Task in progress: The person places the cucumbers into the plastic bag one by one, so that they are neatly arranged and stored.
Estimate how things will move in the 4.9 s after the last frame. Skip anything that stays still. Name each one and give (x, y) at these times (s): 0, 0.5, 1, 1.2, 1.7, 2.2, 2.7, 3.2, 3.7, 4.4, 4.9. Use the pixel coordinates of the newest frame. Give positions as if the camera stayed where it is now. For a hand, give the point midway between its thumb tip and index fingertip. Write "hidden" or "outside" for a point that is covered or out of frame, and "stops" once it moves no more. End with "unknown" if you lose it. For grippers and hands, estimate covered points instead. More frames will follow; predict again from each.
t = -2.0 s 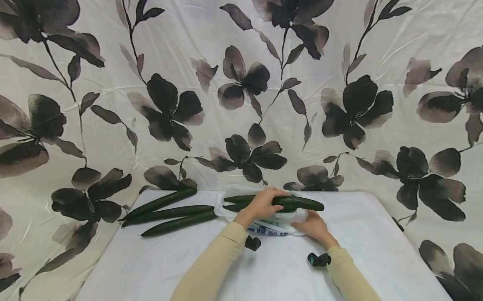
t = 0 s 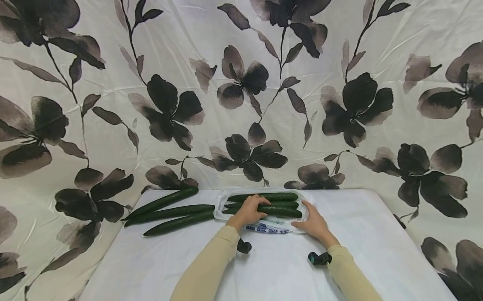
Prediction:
left hand: (262, 209) (262, 210) (262, 212) (261, 212) (259, 209) (240, 205) (211, 209) (191, 216) (182, 218) (176, 223) (176, 222)

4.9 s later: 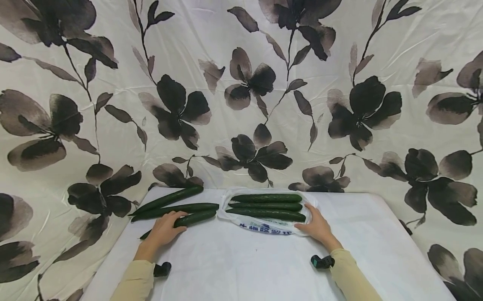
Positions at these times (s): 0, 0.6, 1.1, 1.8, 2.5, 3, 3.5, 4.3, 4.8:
dark green cucumber: (180, 222) (180, 213) (198, 202) (232, 191) (256, 188) (266, 193) (267, 196) stops
left hand: (182, 219) (184, 211) (200, 201) (233, 191) (255, 188) (265, 192) (269, 196) (265, 198) (265, 198)

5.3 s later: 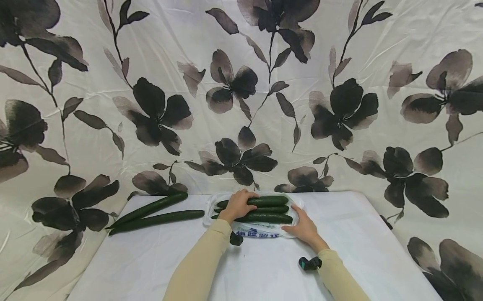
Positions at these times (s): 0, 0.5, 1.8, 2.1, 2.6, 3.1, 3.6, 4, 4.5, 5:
left hand: (251, 201) (251, 202) (212, 197) (192, 199) (170, 208) (163, 212) (162, 217) (163, 223) (163, 223) (157, 217)

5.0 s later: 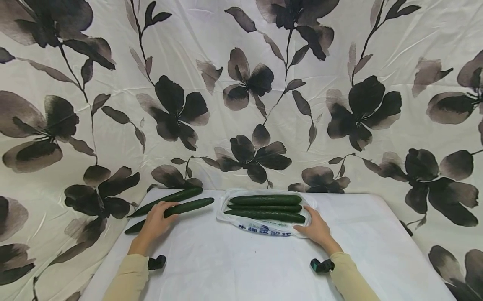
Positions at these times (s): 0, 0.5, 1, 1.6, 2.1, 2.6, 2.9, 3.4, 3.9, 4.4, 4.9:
long dark green cucumber: (168, 212) (174, 209) (185, 207) (204, 203) (218, 203) (233, 203) (243, 202) (253, 199) (262, 200) (273, 201) (273, 202)
left hand: (173, 208) (178, 206) (187, 204) (205, 202) (218, 203) (234, 203) (243, 201) (252, 198) (261, 199) (274, 200) (274, 201)

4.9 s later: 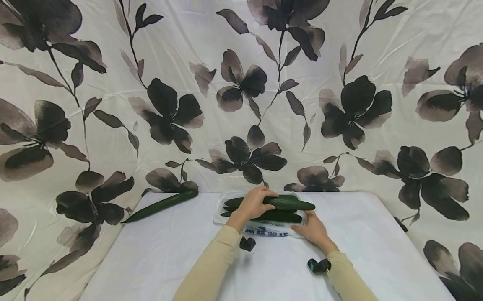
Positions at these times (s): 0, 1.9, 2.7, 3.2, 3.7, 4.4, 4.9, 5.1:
long dark green cucumber: (269, 202) (260, 206) stops
left hand: (270, 201) (260, 204) (259, 207) (259, 206) (248, 203) (197, 201) (161, 192) (155, 193)

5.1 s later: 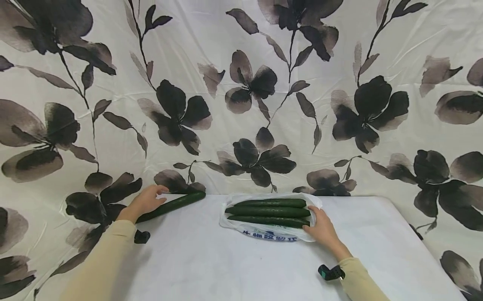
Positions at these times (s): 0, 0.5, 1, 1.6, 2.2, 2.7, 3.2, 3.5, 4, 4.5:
dark green cucumber: (166, 207) (166, 208) (167, 207) (170, 216) (179, 214) (194, 200) (217, 196) (231, 195) (246, 196) (259, 198)
left hand: (162, 194) (162, 201) (164, 204) (172, 212) (179, 210) (193, 198) (215, 195) (227, 194) (242, 195) (253, 196)

